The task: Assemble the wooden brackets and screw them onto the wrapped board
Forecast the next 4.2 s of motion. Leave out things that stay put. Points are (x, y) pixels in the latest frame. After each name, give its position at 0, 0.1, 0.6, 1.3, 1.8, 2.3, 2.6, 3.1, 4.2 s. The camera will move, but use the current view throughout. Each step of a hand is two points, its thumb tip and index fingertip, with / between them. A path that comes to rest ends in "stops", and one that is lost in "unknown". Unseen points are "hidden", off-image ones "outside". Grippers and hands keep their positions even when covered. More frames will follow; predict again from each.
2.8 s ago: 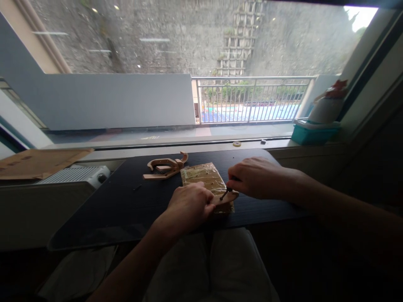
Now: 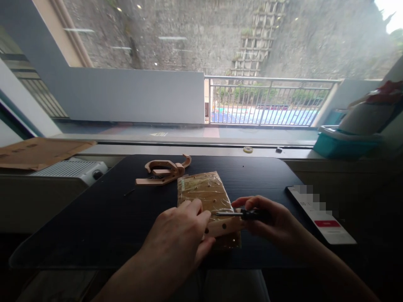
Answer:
black-handled screwdriver: (244, 215) (244, 214) (242, 216) (258, 226) (242, 220) (239, 221) (237, 218) (234, 219) (232, 226)
left hand: (210, 235)/(209, 231) (211, 236)/(210, 231) (212, 238)/(210, 230) (215, 237)/(213, 231) (214, 239)/(212, 234) (215, 239)/(213, 235) (214, 239)/(212, 235) (216, 237)/(213, 234) (222, 235)/(208, 238)
right hand: (246, 222)/(248, 217) (244, 222)/(245, 217) (244, 223)/(244, 215) (275, 234)/(262, 226) (251, 223)/(248, 222) (250, 223)/(241, 223) (246, 217)/(246, 222) (245, 221)/(244, 226) (231, 217)/(242, 223)

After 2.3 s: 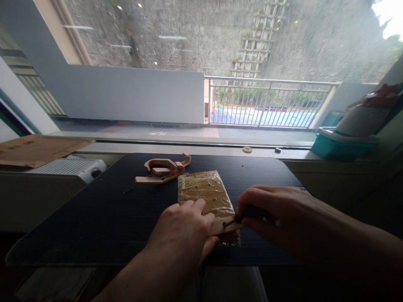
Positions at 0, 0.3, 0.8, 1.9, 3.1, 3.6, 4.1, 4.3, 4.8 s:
black-handled screwdriver: (240, 217) (238, 215) (235, 215) (233, 223) (235, 217) (236, 218) stops
right hand: (250, 219)/(241, 219) (246, 214)/(246, 219) (245, 218)/(245, 223) (232, 214)/(243, 220) (247, 217)/(247, 220) (248, 221)/(242, 218) (238, 215)/(247, 212) (246, 223)/(247, 217) (240, 209)/(247, 215)

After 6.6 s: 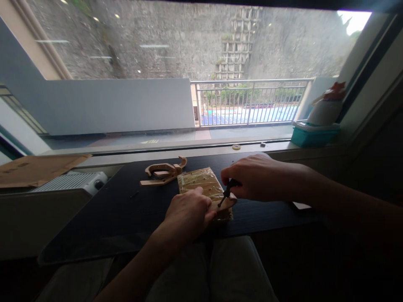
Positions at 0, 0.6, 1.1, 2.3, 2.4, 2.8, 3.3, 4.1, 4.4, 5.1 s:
black-handled screwdriver: (227, 192) (226, 195) (225, 193) (220, 196) (218, 194) (217, 185) (215, 177) hidden hidden hidden
plastic-wrapped board: (202, 184) (202, 184) (202, 184) (202, 184) (201, 183) (201, 168) stops
wooden hook bracket: (221, 206) (221, 206) (221, 207) (217, 207) (215, 205) (213, 186) stops
left hand: (214, 209)/(206, 217) (215, 210)/(207, 215) (215, 211)/(207, 216) (214, 214)/(210, 215) (212, 212)/(209, 209) (210, 186)/(204, 193) (210, 185)/(207, 191) stops
right hand: (234, 190)/(231, 190) (228, 189)/(237, 193) (229, 188)/(233, 193) (230, 195)/(233, 199) (227, 190)/(230, 195) (221, 178)/(224, 183) (221, 176)/(222, 178) (221, 176)/(221, 180) stops

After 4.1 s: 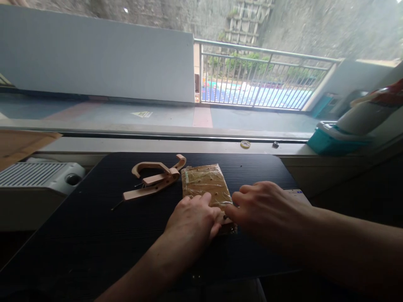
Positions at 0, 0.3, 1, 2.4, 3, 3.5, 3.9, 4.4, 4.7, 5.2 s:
black-handled screwdriver: hidden hidden hidden (247, 210) (248, 191) (247, 184) (246, 192) (221, 194) (193, 200) (185, 198)
plastic-wrapped board: (207, 188) (206, 187) (207, 186) (211, 188) (209, 201) (209, 216) (221, 242) (224, 246) (224, 242) (221, 237)
wooden hook bracket: (226, 219) (224, 217) (223, 218) (224, 216) (224, 203) (231, 200) (197, 201) (195, 206) (189, 209) (188, 210)
left hand: (219, 219)/(213, 225) (220, 220)/(215, 224) (220, 219)/(215, 225) (224, 215)/(218, 213) (216, 188)/(207, 179) (215, 190)/(206, 184) (191, 244)/(186, 219) (188, 221)/(183, 206) (187, 217)/(185, 207) (187, 218)/(186, 207)
right hand: (240, 217)/(240, 223) (239, 216)/(240, 225) (240, 217)/(240, 227) (246, 222)/(238, 204) (247, 200)/(238, 197) (248, 192)/(239, 190) (246, 204)/(235, 198) (228, 200)/(218, 193) (208, 195)/(206, 204) (199, 195)/(201, 202)

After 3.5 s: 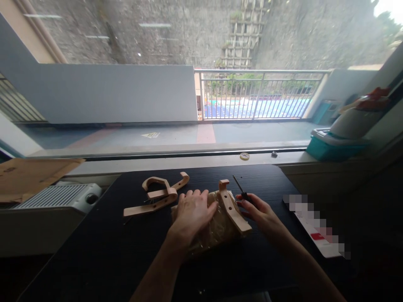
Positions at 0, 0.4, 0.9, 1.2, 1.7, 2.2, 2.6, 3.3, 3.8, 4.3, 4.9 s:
black-handled screwdriver: (244, 194) (241, 201) (218, 203) (194, 209) (187, 208) (185, 210) (183, 212) (184, 214) (180, 211) stops
plastic-wrapped board: (212, 226) (223, 252) (225, 255) (225, 251) (222, 246) (223, 248) (225, 248) (226, 250) (225, 251) (226, 252) (224, 249)
wooden hook bracket: (231, 211) (199, 213) (197, 217) (192, 220) (192, 221) stops
left hand: (215, 201)/(208, 196) (195, 254)/(190, 230) (192, 231)/(187, 217) stops
right hand: (244, 201)/(237, 199) (241, 212)/(233, 207) (224, 208)/(216, 202) (207, 204)/(205, 212) (199, 205)/(201, 211) (199, 204)/(195, 217) (191, 207)/(189, 209) (186, 206)/(192, 208) (193, 204)/(189, 213) (185, 210)/(186, 215) (184, 205)/(191, 208)

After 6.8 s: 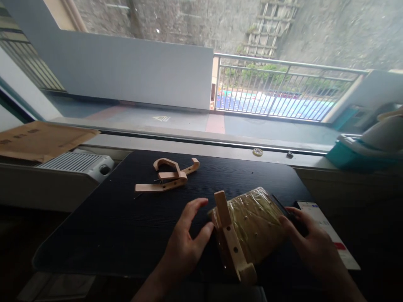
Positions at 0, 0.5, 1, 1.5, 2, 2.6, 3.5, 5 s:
black-handled screwdriver: (285, 213) (260, 188) (260, 190) (253, 187) (251, 185) (251, 189) (250, 193) (257, 190)
plastic-wrapped board: (251, 228) (233, 214) (234, 218) (232, 216) (232, 211) (230, 213) stops
wooden hook bracket: (232, 238) (227, 232) (230, 235) (225, 233) (216, 221) (208, 218) (203, 213) (220, 224)
left hand: (211, 227)/(211, 206) (207, 222)/(212, 208) (197, 235)/(207, 211) (204, 221)/(204, 218) (203, 217)/(205, 218) (214, 202)/(208, 196) (214, 200)/(207, 196) (186, 220)/(198, 196)
right hand: (282, 217)/(283, 211) (256, 192)/(256, 190) (254, 193)/(255, 191) (254, 191)/(251, 191) (251, 191)/(246, 190) (257, 194)/(248, 190) (254, 197)/(246, 190) (250, 194)/(253, 191)

